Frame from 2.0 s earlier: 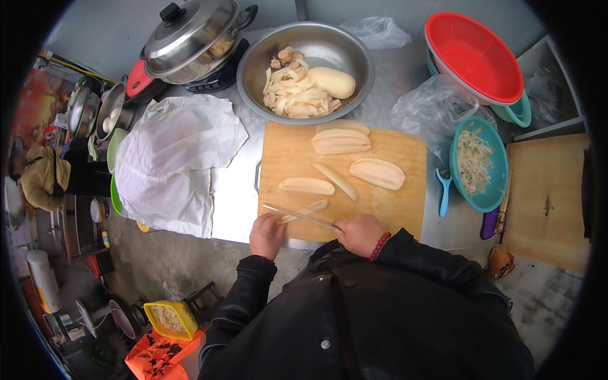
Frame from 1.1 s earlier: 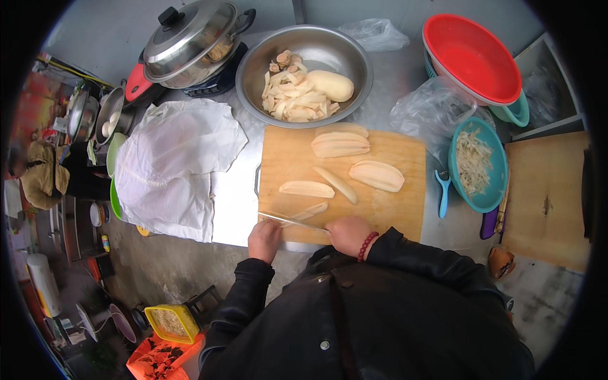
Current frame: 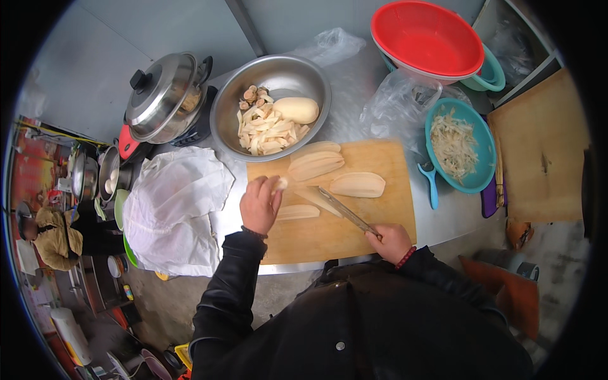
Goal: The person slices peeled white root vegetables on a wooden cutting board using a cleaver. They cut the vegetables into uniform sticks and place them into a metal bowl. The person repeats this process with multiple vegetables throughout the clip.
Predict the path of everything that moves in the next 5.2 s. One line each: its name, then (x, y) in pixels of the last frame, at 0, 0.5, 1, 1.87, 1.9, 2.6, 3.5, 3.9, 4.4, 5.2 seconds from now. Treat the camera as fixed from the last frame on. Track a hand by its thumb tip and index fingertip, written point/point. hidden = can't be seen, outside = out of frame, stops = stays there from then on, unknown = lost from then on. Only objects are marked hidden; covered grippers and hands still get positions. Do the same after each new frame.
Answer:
steel cleaver: (351, 215) (357, 212) (344, 218) (299, 241) (299, 241) (298, 239) (301, 242) (303, 243) (303, 243) (305, 234)
broad white vegetable slice: (295, 212) (295, 212) (301, 233) stops
left hand: (279, 191)/(276, 178) (283, 205)/(278, 191) (291, 240)/(291, 234) (272, 249)/(255, 236) (273, 249)/(254, 236) (264, 249)/(259, 245) (275, 247)/(271, 231) (278, 245)/(278, 243) (280, 245)/(279, 244) (276, 251)/(264, 233)
right hand: (368, 235)/(368, 233) (375, 237)/(375, 235) (366, 239)/(366, 237) (333, 242)/(339, 244) (333, 242)/(339, 244) (332, 240)/(338, 240) (334, 243)/(339, 245) (334, 244)/(337, 244) (334, 244)/(336, 245) (336, 241)/(336, 240)

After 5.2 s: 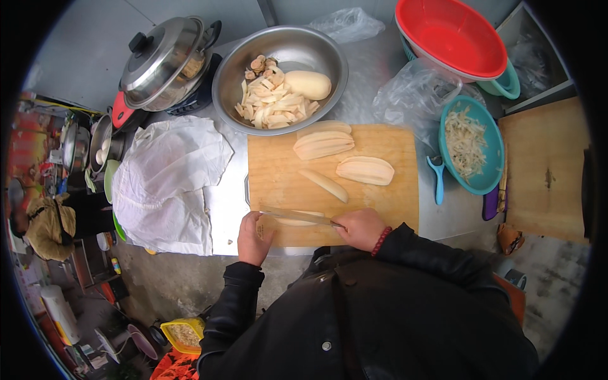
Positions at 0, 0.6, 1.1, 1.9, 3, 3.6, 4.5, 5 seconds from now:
steel cleaver: (306, 218) (327, 196) (317, 209) (316, 209) (310, 208) (338, 174) (374, 190) (384, 192)
broad white vegetable slice: (298, 218) (299, 200) (297, 200) (297, 200) (298, 199) (304, 197) (241, 111) (243, 93)
left hand: (272, 233)/(261, 213) (294, 211)/(289, 196) (283, 214)/(277, 203) (284, 213)/(277, 202) (280, 214)/(275, 206) (307, 208)/(296, 190) (229, 94)/(241, 96) (241, 94)/(240, 91)
right hand: (338, 227)/(337, 226) (350, 218)/(354, 218) (343, 226)/(350, 229) (343, 225)/(350, 228) (340, 224)/(343, 228) (357, 205)/(361, 210) (387, 223)/(389, 227) (393, 226)/(395, 228)

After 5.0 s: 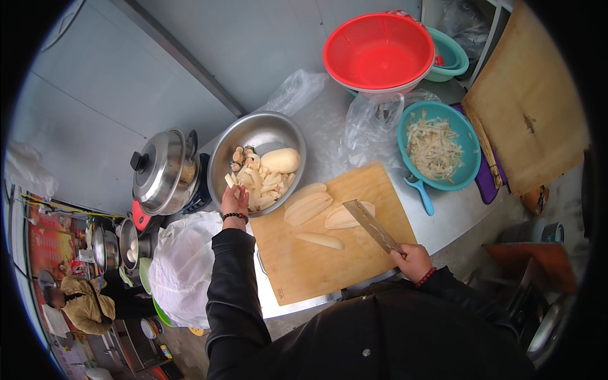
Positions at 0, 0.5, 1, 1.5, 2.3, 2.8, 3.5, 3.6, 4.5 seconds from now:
steel cleaver: (373, 227) (368, 228) (369, 230) (363, 234) (360, 238) (348, 273) (344, 252) (343, 253) (333, 268)
tapered white vegetable slice: (319, 241) (319, 241) (323, 242) (322, 257) (323, 259) (319, 257) (320, 267) stops
tapered white vegetable slice: (320, 239) (320, 239) (324, 241) (322, 255) (319, 255) (285, 255) (320, 237) stops
left hand: (233, 185)/(232, 183) (223, 188)/(224, 188) (307, 247)/(313, 236) (312, 264)/(308, 254) (308, 260)/(306, 252) (282, 264)/(281, 256) (313, 273)/(311, 266) (313, 271)/(312, 264) (306, 277)/(302, 272)
right hand: (392, 253)/(395, 254) (389, 254)/(392, 255) (388, 254)/(393, 256) (384, 256)/(389, 258) (381, 259)/(386, 260) (375, 274)/(382, 273) (367, 261)/(375, 261) (366, 262)/(375, 263) (360, 272)/(369, 271)

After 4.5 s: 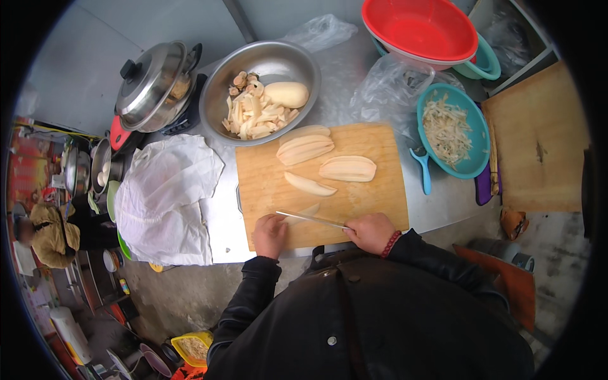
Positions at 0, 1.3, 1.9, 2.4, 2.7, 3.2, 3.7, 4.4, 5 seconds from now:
steel cleaver: (317, 220) (316, 219) (316, 218) (319, 220) (319, 221) (311, 222) (316, 208) (322, 211) (325, 207)

